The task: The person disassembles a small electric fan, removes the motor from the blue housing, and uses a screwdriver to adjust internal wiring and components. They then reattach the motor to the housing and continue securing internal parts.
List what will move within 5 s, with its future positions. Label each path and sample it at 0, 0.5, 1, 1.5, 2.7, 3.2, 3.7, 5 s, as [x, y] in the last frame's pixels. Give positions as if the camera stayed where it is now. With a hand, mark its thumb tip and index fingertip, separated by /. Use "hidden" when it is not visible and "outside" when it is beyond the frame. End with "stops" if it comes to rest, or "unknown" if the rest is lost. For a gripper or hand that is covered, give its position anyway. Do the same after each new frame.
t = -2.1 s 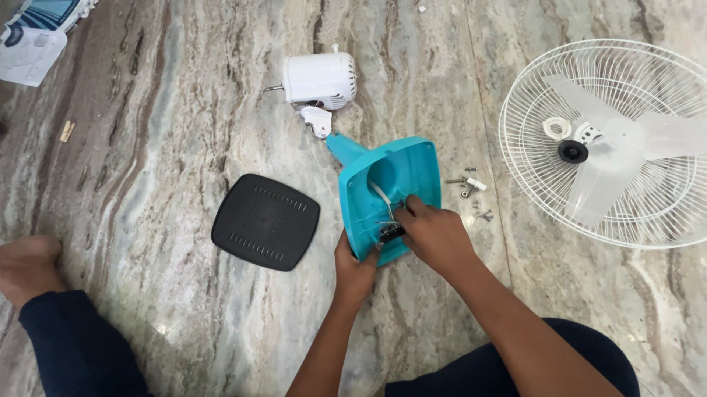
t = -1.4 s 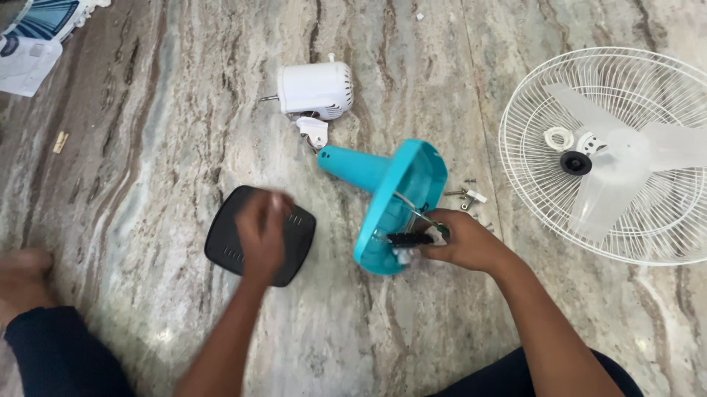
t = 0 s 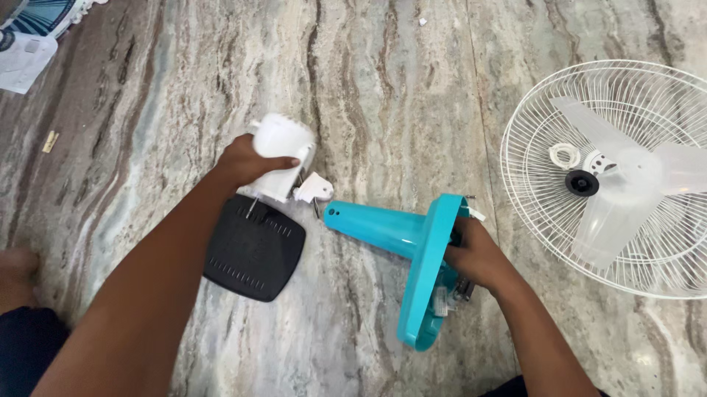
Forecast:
blue fan housing: [418, 256] [400, 257] [333, 281] [373, 195] [394, 158] [321, 191] [294, 200] [307, 203]
white fan motor: [282, 154] [183, 236] [175, 348] [205, 327] [261, 285] [297, 283] [300, 283] [303, 274]
green-handled screwdriver: hidden hidden hidden hidden [457, 203] [398, 256] [396, 257] [388, 265]
black push-button switch block: [464, 288] [438, 262] [403, 226] hidden hidden hidden hidden hidden
left hand: [293, 166]/[272, 149] [206, 240]/[160, 223] [189, 347]/[153, 330] [201, 331]/[191, 313] [254, 286]/[252, 268] [309, 286]/[281, 264] [316, 282]/[285, 260] [337, 291]/[287, 249]
right hand: [438, 249]/[436, 233] [437, 231]/[422, 254] [364, 297]/[372, 271] [410, 214]/[428, 207] [433, 204]/[446, 188] [366, 274]/[371, 262] [367, 272]/[367, 266] [370, 278]/[367, 275]

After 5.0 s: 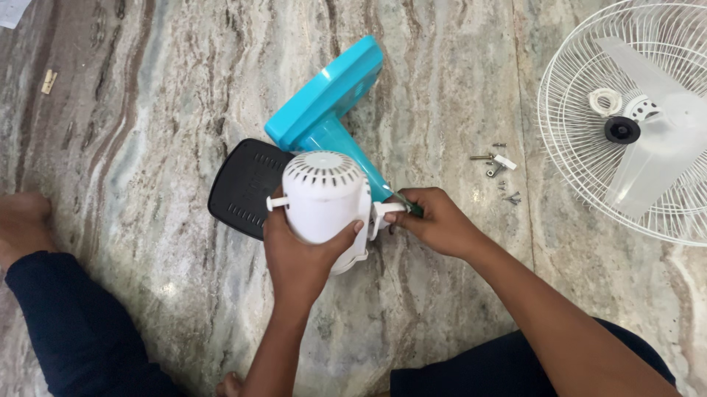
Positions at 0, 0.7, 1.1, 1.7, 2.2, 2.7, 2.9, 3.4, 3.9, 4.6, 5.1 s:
white fan motor: [327, 204] [341, 214] [356, 222] [357, 214] [361, 206] [359, 195] [358, 189] [359, 186] [363, 185] stops
green-handled screwdriver: [408, 204] [431, 178] [423, 181] [429, 174] [436, 168] [425, 175] [425, 180] [419, 181] [422, 176] [431, 178] [433, 177]
left hand: [360, 225]/[305, 183] [350, 221]/[323, 201] [333, 203]/[341, 213] [333, 184]/[352, 201] [354, 202]/[303, 150] [370, 256]/[365, 196] [362, 243]/[361, 186] [362, 241]/[365, 181] [375, 240]/[373, 183] [380, 244]/[373, 183] [372, 259]/[381, 181]
right hand: [388, 217]/[385, 214] [403, 182]/[405, 194] [398, 188]/[400, 198] [405, 175]/[413, 196] [413, 170]/[420, 190] [401, 180]/[406, 196] [403, 194]/[409, 196] [408, 197]/[417, 192] [414, 185]/[421, 182] [422, 193]/[425, 191] [423, 192]/[422, 187]

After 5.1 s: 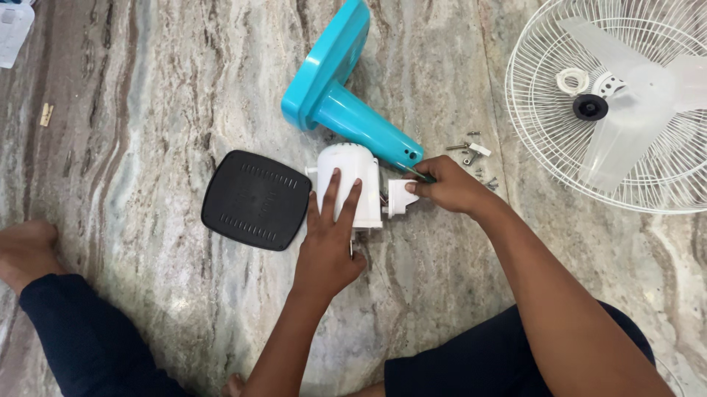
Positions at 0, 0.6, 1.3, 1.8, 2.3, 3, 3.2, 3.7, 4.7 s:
white fan motor: [349, 184] [360, 189] [330, 221] [322, 225] [333, 264] [333, 270] [337, 269] [378, 270] [387, 264]
green-handled screwdriver: [418, 173] [422, 182] [410, 190] [411, 193] [400, 204] [390, 202] [387, 201] [381, 194] [377, 191]
left hand: [359, 257]/[360, 180] [370, 209]/[326, 182] [361, 257]/[313, 217] [356, 269]/[295, 215] [355, 292]/[305, 258] [352, 284]/[304, 264] [352, 285]/[306, 266] [360, 316]/[358, 289] [384, 264]/[373, 241]
right hand: [408, 189]/[408, 184] [417, 208]/[412, 193] [405, 217]/[396, 205] [407, 224]/[398, 209] [394, 226]/[378, 211] [385, 209]/[377, 192] [371, 216]/[375, 212] [366, 204]/[363, 201] [361, 205]/[361, 199]

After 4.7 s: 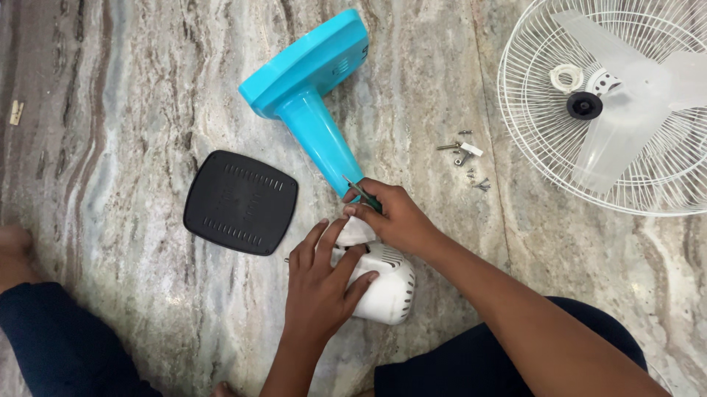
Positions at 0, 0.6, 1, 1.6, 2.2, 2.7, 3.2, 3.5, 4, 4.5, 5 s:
blue fan housing: [309, 90] [309, 90] [309, 90] [309, 90] [309, 90] [310, 80] [389, 135] [387, 126] [397, 102] [342, 119] [354, 124]
white fan motor: [371, 283] [369, 279] [372, 279] [352, 284] [252, 254] [250, 227] [250, 227] [250, 227] [245, 170] [229, 151] [229, 151]
green-handled screwdriver: [366, 196] [372, 196] [380, 189] [405, 168] [437, 146] [462, 116] hidden hidden hidden [477, 108] [458, 128]
black push-button switch block: hidden hidden hidden hidden hidden hidden [441, 116] [431, 114] [445, 98] [386, 119] [395, 140]
white cylindrical capacitor: hidden hidden hidden hidden hidden hidden [482, 81] [463, 116] [475, 115] [426, 118] [428, 149]
left hand: [372, 274]/[361, 250] [376, 299]/[331, 233] [394, 315]/[358, 243] [341, 283]/[380, 266] [258, 228]/[278, 199] [347, 126]/[301, 115] [357, 141]/[336, 95] [326, 256]/[291, 190] [282, 202]/[273, 163] [312, 158]/[315, 139] [327, 160]/[339, 146]
right hand: [349, 211]/[349, 205] [353, 210]/[355, 210] [359, 201]/[368, 202] [394, 169]/[391, 182] [421, 147]/[411, 154] [453, 113]/[439, 130] [464, 108]/[448, 117] [455, 123]/[446, 112] [460, 122]/[454, 107] [437, 125]/[464, 88] [397, 160]/[413, 110]

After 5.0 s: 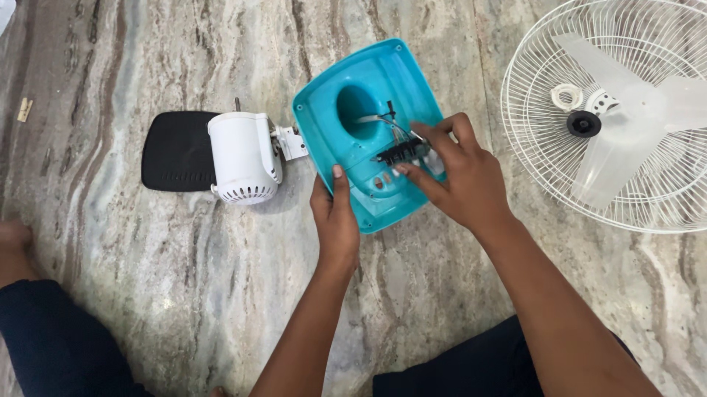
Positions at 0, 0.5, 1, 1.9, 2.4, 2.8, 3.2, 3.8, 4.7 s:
blue fan housing: [367, 132] [374, 138] [369, 154] [361, 166] [365, 159] [374, 150] [372, 153] [374, 155] [374, 161]
green-handled screwdriver: [462, 144] [444, 162] [432, 162] [460, 171] [432, 174] [437, 171] [444, 165] [422, 169] [419, 162]
black push-button switch block: [402, 152] [401, 161] [395, 173] [412, 178] [392, 179] [399, 176] [396, 176] [398, 199] [395, 203]
white cylindrical capacitor: [433, 162] [436, 169] hidden hidden hidden hidden hidden [434, 186] [429, 181]
left hand: [335, 168]/[347, 156] [336, 170]/[352, 163] [328, 173]/[345, 171] [320, 184]/[339, 183] [329, 178]/[347, 182] [373, 191]/[356, 177] [372, 194]/[354, 178] [380, 210]/[351, 176] [381, 216]/[350, 181]
right hand: [403, 172]/[420, 125] [410, 177]/[418, 151] [409, 182]/[398, 148] [437, 184]/[426, 166] [411, 189]/[402, 163] [418, 184]/[409, 160] [412, 184]/[424, 158] [420, 199]/[421, 180] [405, 174]/[418, 148]

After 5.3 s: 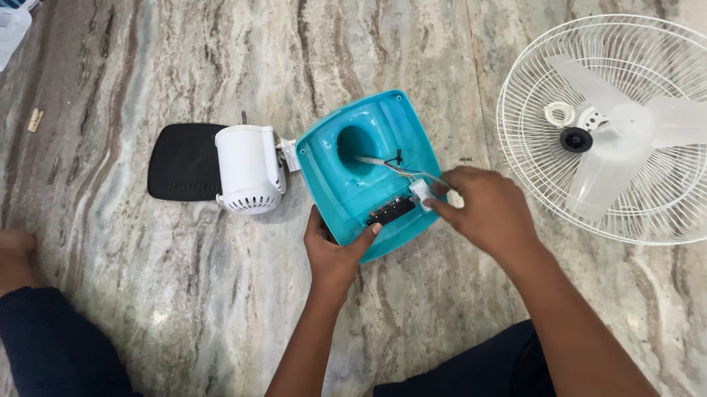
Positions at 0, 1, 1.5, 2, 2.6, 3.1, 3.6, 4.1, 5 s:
blue fan housing: [369, 174] [374, 175] [374, 174] [375, 177] [385, 188] [390, 188] [376, 165] [366, 169] [370, 170]
green-handled screwdriver: [435, 183] [438, 193] [401, 182] [396, 192] [402, 177] [438, 183] [420, 186] [408, 186] [409, 172]
black push-button switch block: [391, 211] [392, 214] [394, 218] [391, 223] [399, 231] [401, 227] [388, 206] [381, 207] [388, 207]
white cylindrical capacitor: [422, 193] [418, 200] [393, 188] [384, 185] [393, 183] [393, 194] [382, 188] [375, 193] [408, 187]
left hand: [378, 226]/[345, 197] [383, 226]/[351, 199] [386, 230]/[357, 199] [384, 234]/[360, 202] [392, 242]/[373, 210] [390, 241]/[372, 212] [376, 219]/[355, 196] [374, 218]/[357, 202] [378, 222]/[364, 212]
right hand: [426, 204]/[435, 184] [418, 216]/[417, 182] [389, 201]/[396, 174] [388, 198]/[383, 178] [392, 197]/[391, 169] [396, 201]/[401, 155] [402, 195]/[403, 187] [396, 207]/[399, 185] [408, 199]/[417, 176]

